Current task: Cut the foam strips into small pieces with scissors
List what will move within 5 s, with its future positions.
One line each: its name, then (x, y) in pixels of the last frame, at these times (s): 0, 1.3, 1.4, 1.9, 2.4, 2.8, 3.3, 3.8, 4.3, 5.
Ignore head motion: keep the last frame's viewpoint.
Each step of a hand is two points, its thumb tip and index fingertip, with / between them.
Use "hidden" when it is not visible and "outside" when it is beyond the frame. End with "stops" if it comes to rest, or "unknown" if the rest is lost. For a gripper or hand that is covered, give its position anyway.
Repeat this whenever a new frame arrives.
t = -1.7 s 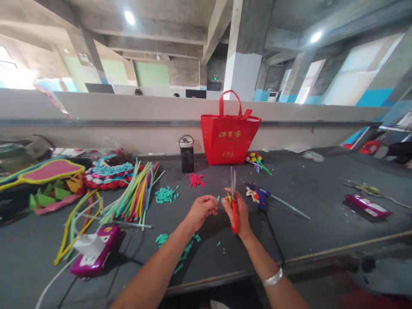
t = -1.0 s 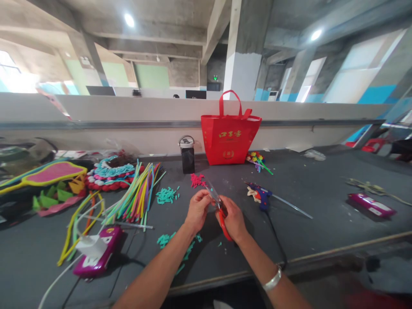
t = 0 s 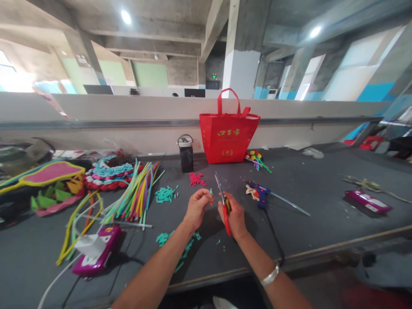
red-handled scissors: (224, 204) (234, 199) (228, 201) (217, 206) (217, 206) (218, 207) (218, 207) (220, 207) (233, 201) (237, 198)
small teal piece: (211, 191) (215, 193) (211, 190) (211, 192) (212, 193) (212, 192) (214, 193) (216, 195) (217, 196) (223, 201)
left hand: (213, 197)/(212, 197) (215, 199)/(215, 200) (212, 195)/(212, 197) (211, 194)/(210, 197) (212, 194)/(211, 196) (212, 194)/(212, 196) (214, 196)/(214, 198) (215, 197)/(215, 199) (217, 200)/(215, 203) (220, 202)/(220, 203)
right hand: (221, 203)/(221, 194) (227, 198)/(228, 191) (225, 200)/(226, 191) (220, 209)/(216, 196) (220, 208)/(216, 197) (219, 208)/(216, 197) (220, 208)/(216, 196) (219, 208)/(216, 198) (224, 201)/(227, 190) (228, 198)/(231, 190)

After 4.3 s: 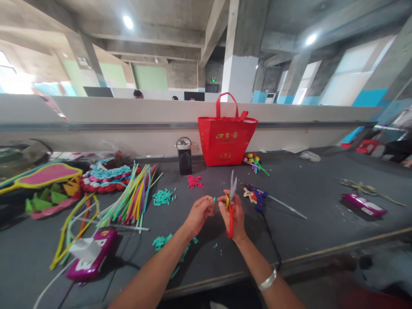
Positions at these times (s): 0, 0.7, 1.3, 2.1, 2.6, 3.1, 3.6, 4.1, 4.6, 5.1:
red-handled scissors: (230, 204) (234, 201) (226, 205) (215, 209) stops
left hand: (214, 203)/(213, 206) (217, 205)/(217, 206) (214, 200)/(213, 200) (210, 198)/(209, 198) (209, 198)/(208, 198) (209, 198)/(208, 198) stops
right hand: (222, 204)/(225, 193) (226, 201)/(229, 192) (222, 204)/(223, 194) (219, 211)/(214, 199) stops

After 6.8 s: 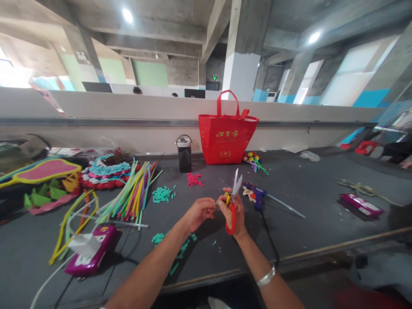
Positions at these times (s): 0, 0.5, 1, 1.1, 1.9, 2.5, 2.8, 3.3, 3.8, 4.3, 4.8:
red-handled scissors: (232, 202) (229, 201) (226, 202) (221, 204) (214, 206) (215, 207) (215, 206) (221, 204) stops
small teal piece: (218, 202) (214, 197) (211, 193) (207, 191) (207, 193) (208, 192) (210, 193) (203, 187) hidden hidden hidden
left hand: (215, 206)/(215, 207) (216, 204)/(216, 204) (212, 198)/(211, 199) (209, 195)/(209, 196) (209, 195)/(208, 196) (209, 195)/(208, 196) (209, 195)/(209, 196) (205, 190)/(204, 192) (176, 183)/(175, 181) (169, 195)/(172, 195) (182, 247)/(184, 245)
right hand: (222, 201)/(223, 192) (221, 201)/(224, 191) (222, 201)/(222, 192) (220, 204)/(219, 192) (217, 209)/(214, 196) (218, 209)/(214, 198) (218, 207)/(215, 197) stops

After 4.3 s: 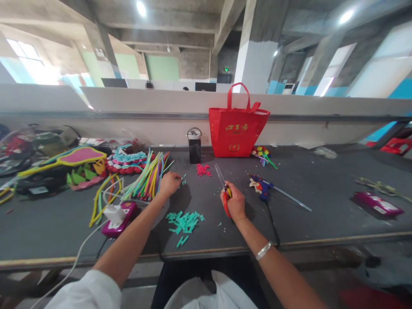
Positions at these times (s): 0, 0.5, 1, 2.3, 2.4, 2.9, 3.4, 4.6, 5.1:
small teal piece: hidden hidden (206, 206) (220, 190) (220, 190) (214, 175) (212, 176) (215, 179) (216, 177)
left hand: (180, 180)/(182, 180) (191, 223)/(193, 222) (203, 209)/(204, 210) (222, 193)/(220, 194) (221, 193)/(219, 193) (216, 181)/(215, 180) (214, 181)/(214, 181) (216, 184)/(213, 187) (216, 183)/(216, 184)

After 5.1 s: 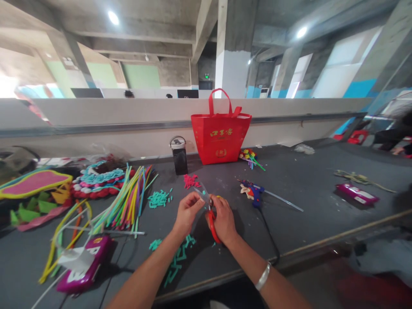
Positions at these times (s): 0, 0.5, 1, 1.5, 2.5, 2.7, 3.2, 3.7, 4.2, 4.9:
red-handled scissors: (210, 210) (209, 209) (210, 210) (224, 207) (224, 203) (224, 204) (208, 211) stops
small teal piece: (204, 193) (203, 194) (205, 195) (209, 202) (213, 204) (211, 201) (200, 194) stops
left hand: (205, 201)/(205, 201) (205, 201)/(203, 203) (206, 202)/(204, 205) (210, 207)/(209, 210) (211, 208)/(213, 210) (209, 205)/(208, 207) (201, 197)/(201, 199) stops
right hand: (212, 212)/(208, 197) (212, 213)/(208, 203) (212, 212)/(209, 203) (216, 204)/(217, 197) (217, 203)/(220, 194) (217, 203)/(218, 195) (211, 215)/(206, 201) stops

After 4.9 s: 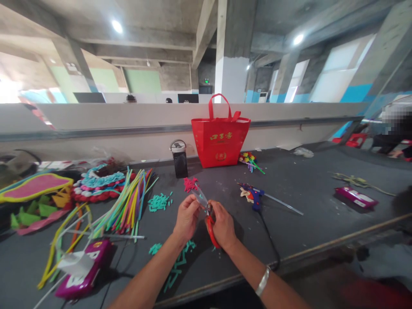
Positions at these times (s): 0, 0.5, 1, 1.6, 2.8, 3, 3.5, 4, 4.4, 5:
red-handled scissors: (208, 215) (208, 215) (211, 211) (219, 207) (224, 205) (224, 206) (223, 207) (217, 208) (215, 210) (213, 210)
small teal piece: (199, 197) (199, 197) (200, 196) hidden (209, 202) (212, 205) (212, 209) (203, 196) (207, 191) (208, 195)
left hand: (202, 200)/(201, 202) (201, 200)/(201, 202) (201, 200)/(200, 202) (210, 209)/(209, 212) (208, 207)/(207, 209) (211, 209)/(210, 212) (212, 212)/(210, 212) (204, 201)/(204, 202) (207, 197)/(206, 199) (207, 199)/(206, 199)
right hand: (212, 217)/(207, 204) (212, 216)/(207, 205) (213, 212)/(211, 202) (213, 206)/(216, 197) (217, 205)/(217, 195) (216, 206)/(216, 195) (216, 208)/(216, 198) (216, 209)/(216, 196) (214, 211)/(212, 198) (215, 211)/(211, 200)

